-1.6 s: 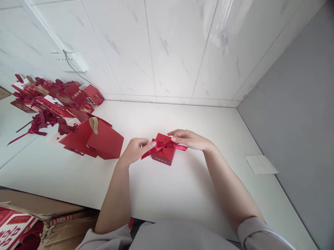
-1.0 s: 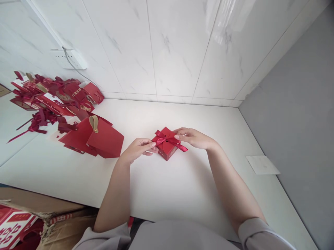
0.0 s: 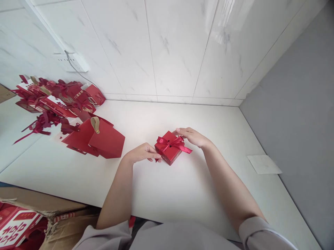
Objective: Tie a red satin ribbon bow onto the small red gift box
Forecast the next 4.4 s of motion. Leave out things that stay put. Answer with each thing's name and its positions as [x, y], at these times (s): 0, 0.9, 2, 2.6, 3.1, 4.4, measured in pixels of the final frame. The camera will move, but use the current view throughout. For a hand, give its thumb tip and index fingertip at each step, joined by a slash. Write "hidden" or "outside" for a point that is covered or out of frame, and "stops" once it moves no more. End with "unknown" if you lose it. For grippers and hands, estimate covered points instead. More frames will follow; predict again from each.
small red gift box with satin ribbon bow: [170, 148] [169, 148] [165, 143] [165, 143] [164, 137] [171, 125]
left hand: [161, 156]/[162, 161] [157, 148]/[158, 158] [157, 147]/[160, 151] [157, 150]/[159, 152] [152, 140]/[147, 137] [160, 121]/[168, 117]
right hand: [176, 129]/[174, 138] [179, 150]/[185, 152] [180, 149]/[182, 153] [183, 151]/[185, 149] [180, 138]/[181, 139] unknown

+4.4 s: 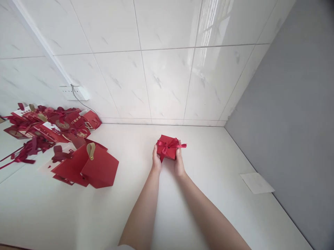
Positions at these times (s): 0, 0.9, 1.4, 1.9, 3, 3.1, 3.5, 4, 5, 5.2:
small red gift box with satin ribbon bow: [168, 147] [166, 140] [173, 140] [169, 137] stops
left hand: [157, 144]/[164, 140] [156, 140]/[165, 137] [163, 142]/[161, 134] [161, 140]/[165, 138] [158, 139]/[163, 137] [158, 139]/[163, 137] stops

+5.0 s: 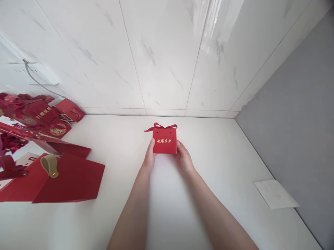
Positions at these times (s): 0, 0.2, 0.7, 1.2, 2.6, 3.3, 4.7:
small red gift box with satin ribbon bow: [165, 140] [163, 139] [155, 136] stops
left hand: [154, 138]/[162, 135] [152, 138]/[161, 135] [148, 139]/[164, 137] stops
right hand: [178, 142]/[172, 138] [179, 141]/[173, 136] [179, 142]/[169, 140] [175, 144]/[167, 140] [172, 147]/[166, 138] stops

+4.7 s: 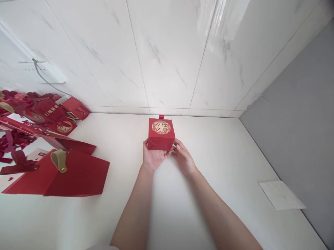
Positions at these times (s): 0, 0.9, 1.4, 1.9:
small red gift box with satin ribbon bow: [161, 134] [162, 134] [168, 143] [168, 140]
left hand: [150, 138]/[167, 137] [150, 138]/[167, 137] [152, 141]/[157, 138] [165, 141]/[160, 131]
right hand: [177, 145]/[171, 137] [177, 145]/[171, 137] [184, 142]/[174, 136] unknown

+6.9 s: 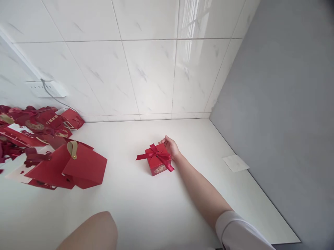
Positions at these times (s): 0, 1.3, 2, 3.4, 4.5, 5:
small red gift box with satin ribbon bow: [159, 160] [159, 159] [157, 156] [161, 167] [154, 177] [158, 182]
right hand: [166, 136]/[164, 143] [166, 137]/[164, 144] [177, 149]/[168, 145] [175, 146]/[165, 156] [159, 160]/[158, 167] [165, 172]/[171, 172]

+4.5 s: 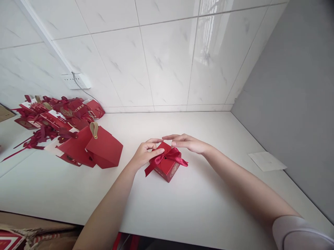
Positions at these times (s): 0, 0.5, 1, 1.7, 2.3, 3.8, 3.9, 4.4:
small red gift box with satin ribbon bow: [166, 162] [171, 166] [173, 167] [174, 167] [174, 168] stops
left hand: [164, 150]/[153, 156] [172, 158]/[166, 163] [172, 162]/[167, 164] [164, 170]/[162, 181] [163, 174]/[158, 184] [166, 152]/[166, 151] [170, 161]/[168, 156] [172, 172]/[161, 163]
right hand: [172, 142]/[171, 151] [179, 155]/[185, 157] [181, 157]/[184, 157] [186, 162]/[190, 166] [186, 164]/[194, 164] [180, 155]/[178, 165] [179, 156]/[179, 165] [179, 157]/[182, 167]

